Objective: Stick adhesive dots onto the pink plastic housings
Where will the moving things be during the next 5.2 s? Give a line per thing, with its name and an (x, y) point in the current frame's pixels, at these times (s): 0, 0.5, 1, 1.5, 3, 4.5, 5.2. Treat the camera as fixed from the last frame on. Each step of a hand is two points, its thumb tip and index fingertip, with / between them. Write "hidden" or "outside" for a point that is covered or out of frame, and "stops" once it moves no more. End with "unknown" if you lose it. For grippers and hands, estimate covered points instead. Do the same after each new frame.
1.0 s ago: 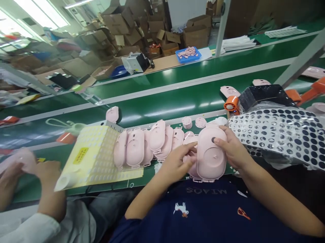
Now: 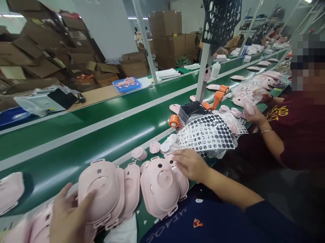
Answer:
pink plastic housing: (99, 190) (92, 191) (89, 193) (87, 197) (134, 188) (140, 181) (118, 203)
black adhesive dot: hidden hidden (212, 122) (211, 123) (146, 184) (152, 166) (113, 182)
left hand: (98, 187)/(72, 180) (95, 195)/(50, 189) (92, 196)/(44, 194) (89, 202)/(39, 199) (143, 203)/(121, 192) (139, 194)/(138, 174) (113, 210)/(116, 193)
right hand: (178, 161)/(171, 158) (211, 127)/(210, 128) (210, 128)/(210, 128) (210, 129)/(210, 128) (143, 190)/(153, 183) (159, 170)/(159, 152) (155, 150)/(153, 151)

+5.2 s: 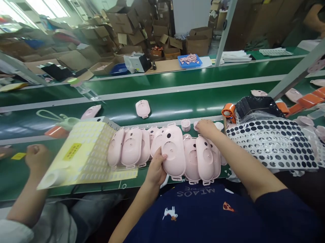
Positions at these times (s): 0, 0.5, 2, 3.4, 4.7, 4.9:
pink plastic housing: (205, 159) (205, 159) (205, 159) (205, 159) (169, 144) (171, 144)
pink plastic housing: (173, 151) (171, 150) (183, 152) (181, 107) (187, 104) (187, 104)
black adhesive dot: (206, 143) (206, 143) (206, 143) (206, 143) (160, 130) (164, 130)
black adhesive dot: (169, 136) (167, 134) (185, 137) hidden hidden hidden
small round pink disc: (197, 126) (198, 115) (184, 152) hidden hidden hidden
left hand: (166, 154)/(167, 144) (166, 154)/(167, 138) (186, 157)/(179, 141) (182, 102)/(178, 101) (160, 138)/(166, 136) (163, 140)/(167, 137)
right hand: (198, 129)/(195, 129) (201, 117)/(196, 116) (188, 153)/(189, 156) (239, 173)/(237, 177) (195, 129)/(195, 127) (193, 132)/(196, 130)

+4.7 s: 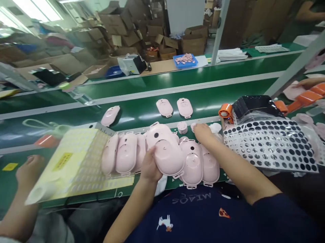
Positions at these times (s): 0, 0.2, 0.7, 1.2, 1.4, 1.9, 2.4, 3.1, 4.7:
pink plastic housing: (166, 150) (168, 149) (173, 152) (180, 154) (182, 155) (183, 150) (161, 111) (190, 108) (190, 108)
pink plastic housing: (192, 163) (192, 163) (192, 163) (192, 163) (192, 163) (192, 163) (192, 163) (192, 162) (188, 155)
black adhesive dot: (156, 135) (160, 135) (169, 137) (178, 139) (180, 140) (182, 135) hidden hidden hidden
small round pink disc: (194, 127) (194, 126) (196, 129) (180, 154) (181, 156) (183, 151) hidden hidden hidden
small round pink disc: hidden hidden hidden hidden hidden hidden (197, 129) (194, 128) (187, 158)
left hand: (156, 144)/(162, 141) (159, 146)/(164, 142) (165, 147)/(166, 138) (172, 150)/(173, 136) (180, 158)/(175, 139) (179, 148)/(173, 133) (169, 96)/(167, 99) (191, 164)/(182, 164) (190, 160)/(184, 145)
right hand: (193, 132)/(194, 130) (192, 135)/(194, 132) (193, 128)/(194, 131) (185, 156)/(179, 152) (187, 156)/(181, 153) (204, 157)/(199, 160) (218, 165)/(213, 166) (195, 132)/(193, 131) (193, 159)/(192, 159)

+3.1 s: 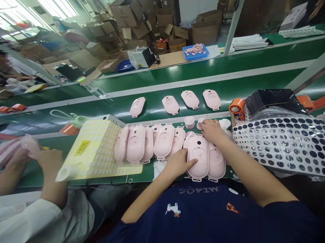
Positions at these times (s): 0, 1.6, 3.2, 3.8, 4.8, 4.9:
pink plastic housing: (198, 157) (194, 150) (182, 104) stops
pink plastic housing: (190, 99) (190, 99) hidden hidden (179, 147) (179, 147)
small round pink disc: (202, 124) (193, 153) hidden hidden hidden hidden
left hand: (196, 160)/(188, 159) (196, 155)/(190, 141) unknown
right hand: (202, 128)/(200, 127) (199, 155)/(198, 155) unknown

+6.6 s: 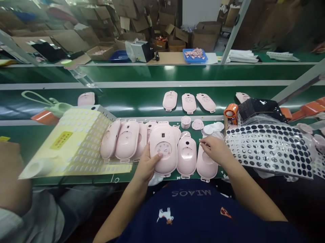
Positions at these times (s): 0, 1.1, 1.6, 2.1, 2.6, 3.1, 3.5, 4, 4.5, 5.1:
pink plastic housing: (164, 149) (176, 150) (178, 153) (175, 156) (174, 158) (175, 159) (177, 159) (187, 148) (195, 149) (198, 151)
black adhesive dot: hidden hidden hidden hidden hidden hidden (283, 133) (203, 160) (202, 152) (204, 153)
small round pink disc: (164, 150) (173, 153) (175, 154) (173, 156) (172, 158) (173, 159) (175, 160) (188, 156) hidden hidden
left hand: (163, 151)/(156, 138) (174, 152)/(168, 142) (175, 151)/(169, 142) (172, 154)/(166, 144) (172, 156)/(166, 146) (173, 158)/(167, 147) (175, 158)/(169, 147) (185, 156)/(176, 139) (188, 161)/(186, 146) (188, 164)/(186, 147)
right hand: (203, 143)/(200, 143) (287, 138)/(279, 138) (284, 135)/(280, 135) (283, 134)/(277, 134) (281, 136)/(279, 137) (278, 134)/(278, 135) (281, 138)/(278, 138) (206, 165)/(210, 168) (202, 155)/(207, 157) (202, 153)/(209, 156)

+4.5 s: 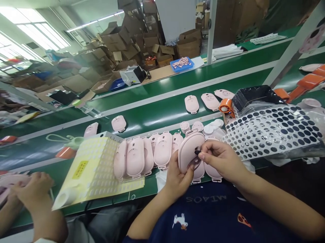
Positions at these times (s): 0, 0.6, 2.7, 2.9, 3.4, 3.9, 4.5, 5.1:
pink plastic housing: (191, 151) (193, 152) (183, 105) stops
pink plastic housing: (191, 103) (191, 103) hidden (204, 96) (226, 133) (228, 135) (226, 136) (209, 136)
black adhesive dot: hidden hidden (283, 128) (297, 123) (230, 134) (230, 137) (227, 138) (209, 129)
right hand: (196, 155)/(204, 156) (196, 153)/(206, 155) (284, 131)/(285, 135) (293, 125)/(293, 128) (231, 138)/(235, 143) (231, 141)/(234, 147) (227, 140)/(231, 144) (208, 127)/(207, 114)

